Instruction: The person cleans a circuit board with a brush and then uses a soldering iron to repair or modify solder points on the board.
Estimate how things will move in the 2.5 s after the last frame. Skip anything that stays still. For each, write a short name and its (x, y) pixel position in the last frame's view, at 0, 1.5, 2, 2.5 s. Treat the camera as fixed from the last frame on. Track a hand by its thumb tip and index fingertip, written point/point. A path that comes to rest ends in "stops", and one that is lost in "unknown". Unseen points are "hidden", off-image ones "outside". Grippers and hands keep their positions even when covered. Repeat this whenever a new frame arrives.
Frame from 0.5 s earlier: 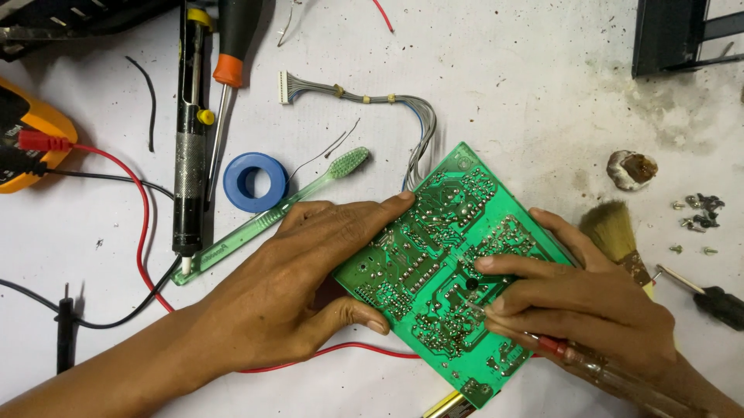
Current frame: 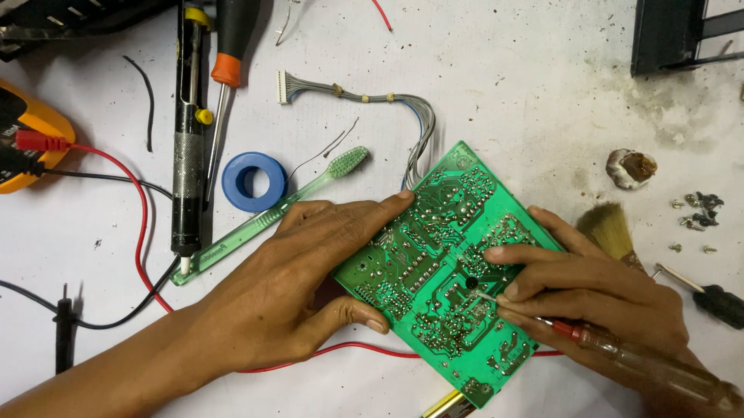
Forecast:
clear-handled tester screwdriver with red collar: (616, 351) (616, 306) (616, 316) (616, 315)
right hand: (562, 328)/(512, 302) (511, 307)/(506, 292) (508, 316)/(503, 307) (511, 310)/(503, 299)

